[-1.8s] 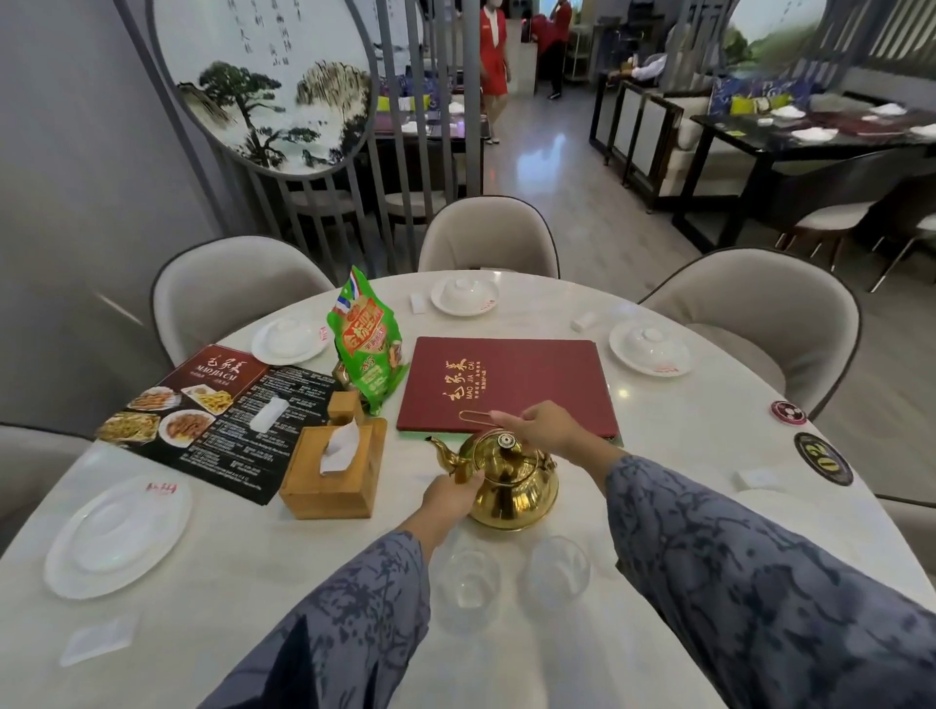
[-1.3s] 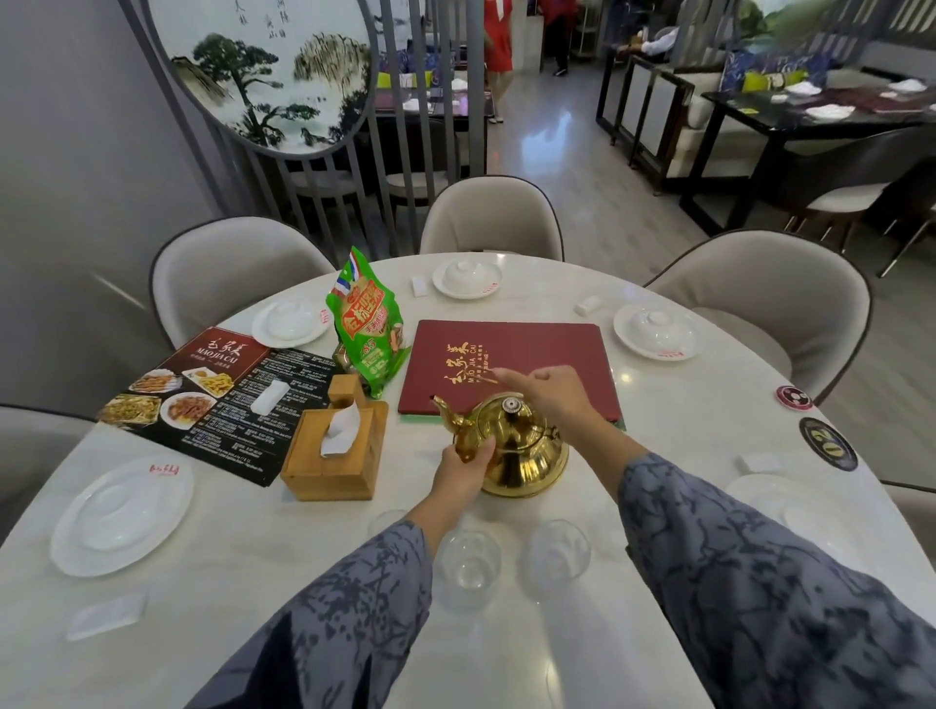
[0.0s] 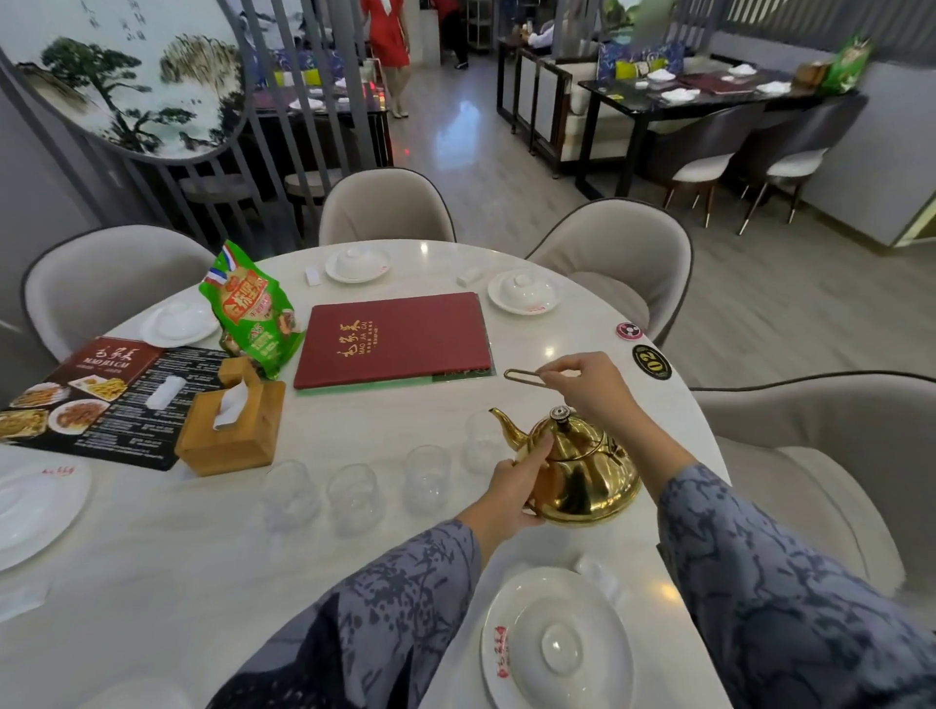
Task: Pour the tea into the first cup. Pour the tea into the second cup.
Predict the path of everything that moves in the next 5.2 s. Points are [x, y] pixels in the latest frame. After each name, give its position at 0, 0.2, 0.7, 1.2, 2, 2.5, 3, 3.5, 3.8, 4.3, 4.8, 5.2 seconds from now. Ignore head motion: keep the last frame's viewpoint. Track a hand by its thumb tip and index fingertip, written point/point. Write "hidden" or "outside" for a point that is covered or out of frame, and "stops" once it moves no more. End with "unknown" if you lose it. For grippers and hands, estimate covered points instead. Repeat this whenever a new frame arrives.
gold metal teapot: [576, 468] [576, 468] [573, 465] [577, 461] [583, 456] [581, 456] [573, 472] [571, 473] [556, 481] [522, 504] [521, 495] [519, 487]
left hand: [558, 430]/[540, 461] [559, 433]/[545, 463] [559, 429]/[552, 457] [565, 426]/[552, 452] [571, 420]/[558, 448] [568, 423]/[555, 449] [557, 433]/[548, 464] [545, 432]/[527, 457] [528, 444]/[511, 468] [497, 466]/[492, 495] [498, 462]/[496, 487] [495, 455]/[495, 481]
right hand: [543, 369]/[535, 371] [542, 368]/[532, 371] [537, 374]/[531, 380] [532, 370]/[528, 374] [536, 362]/[544, 363] [536, 365]/[542, 364] [543, 380]/[532, 390] [541, 372]/[530, 371] [522, 374]/[506, 376] [473, 406]/[461, 414] [468, 402]/[468, 417] [460, 394]/[463, 403]

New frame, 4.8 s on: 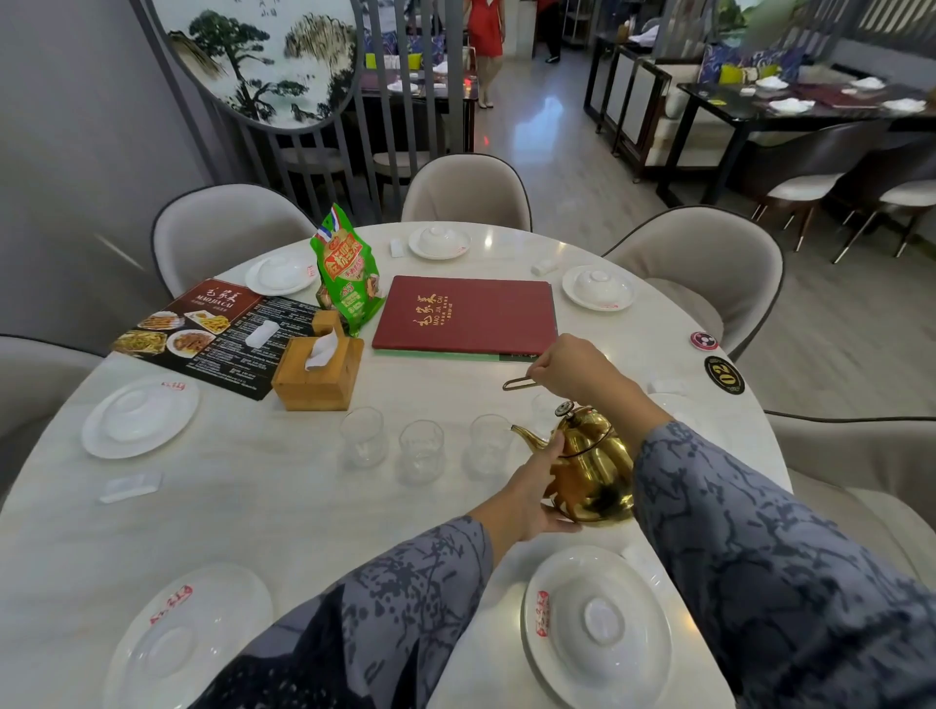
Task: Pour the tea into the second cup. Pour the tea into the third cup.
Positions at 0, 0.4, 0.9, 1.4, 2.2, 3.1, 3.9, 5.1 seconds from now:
gold metal teapot: [589, 468] [589, 459] [592, 453] [597, 447] [580, 475] [554, 475] [511, 466] [507, 453]
left hand: [571, 434]/[562, 459] [571, 426]/[562, 453] [572, 418]/[566, 447] [576, 414]/[570, 443] [559, 439]/[549, 465] [527, 438]/[513, 464] [485, 432]/[484, 456] [485, 416]/[494, 447]
right hand: [548, 375]/[547, 388] [541, 367]/[545, 374] [535, 359]/[535, 361] [541, 354]/[543, 362] [545, 382]/[545, 390] [509, 371]/[496, 373] [461, 373]/[465, 382] [455, 364]/[455, 370]

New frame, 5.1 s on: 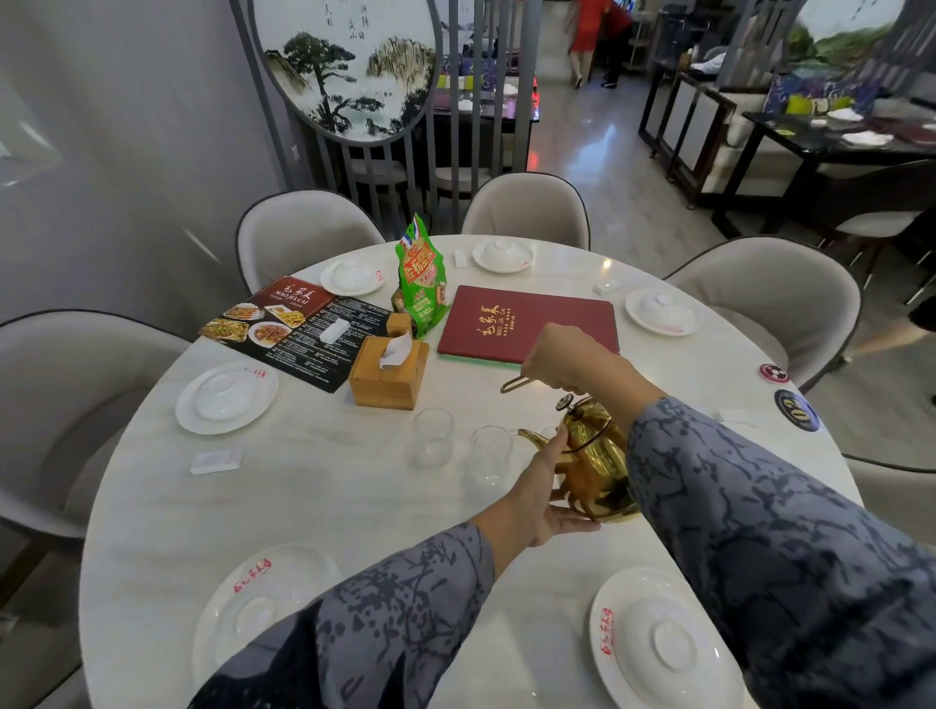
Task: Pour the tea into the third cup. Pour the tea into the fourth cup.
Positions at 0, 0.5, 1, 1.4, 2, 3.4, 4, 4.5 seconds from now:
gold metal teapot: [592, 463] [596, 463] [585, 474] [581, 485] [539, 463] [503, 429] [506, 428] [506, 436]
left hand: [575, 426]/[574, 458] [577, 424]/[574, 456] [565, 437]/[557, 464] [558, 445]/[543, 471] [511, 423]/[498, 450] [484, 394]/[487, 427] [487, 393]/[494, 426] [488, 402]/[493, 434]
right hand: [545, 373]/[546, 379] [545, 373]/[546, 378] [540, 382]/[548, 386] [548, 385]/[544, 398] [511, 361]/[506, 369] [456, 341]/[454, 341] [460, 341]/[457, 340] [467, 351]/[460, 352]

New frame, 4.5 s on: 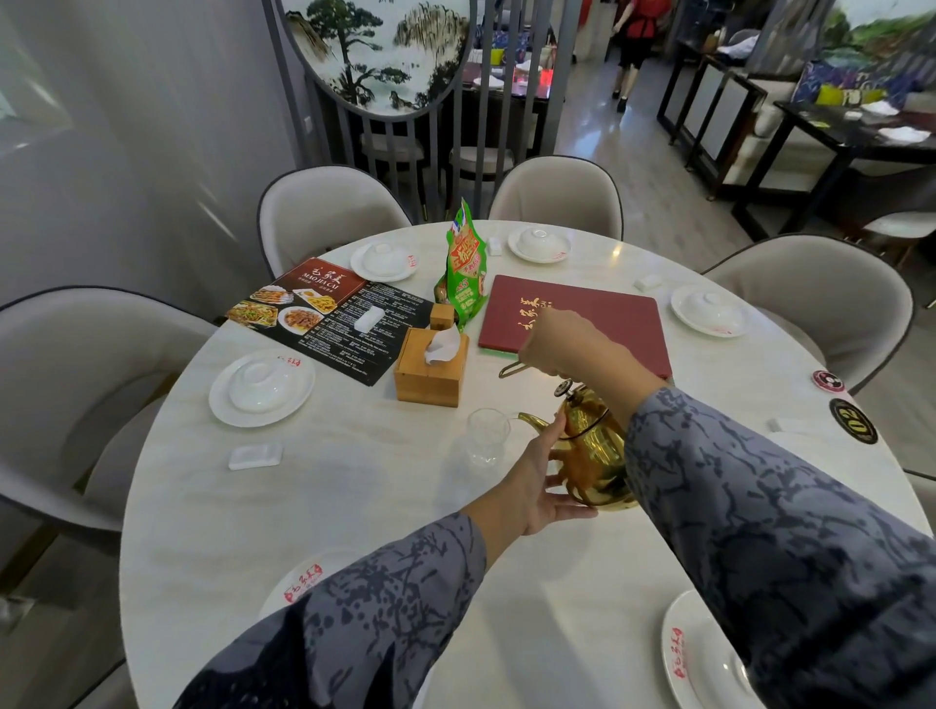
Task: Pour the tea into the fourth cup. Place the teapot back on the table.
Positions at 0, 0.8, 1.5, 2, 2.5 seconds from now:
gold metal teapot: [592, 450] [593, 475] [624, 377] [597, 372] [583, 378]
left hand: [575, 414]/[569, 445] [569, 437]/[541, 461] [618, 347]/[550, 368] [597, 347]/[561, 369] [577, 365]/[561, 378]
right hand: [548, 356]/[544, 357] [559, 367]/[547, 377] [620, 280]/[623, 314] [605, 306]/[624, 334] [585, 320]/[594, 344]

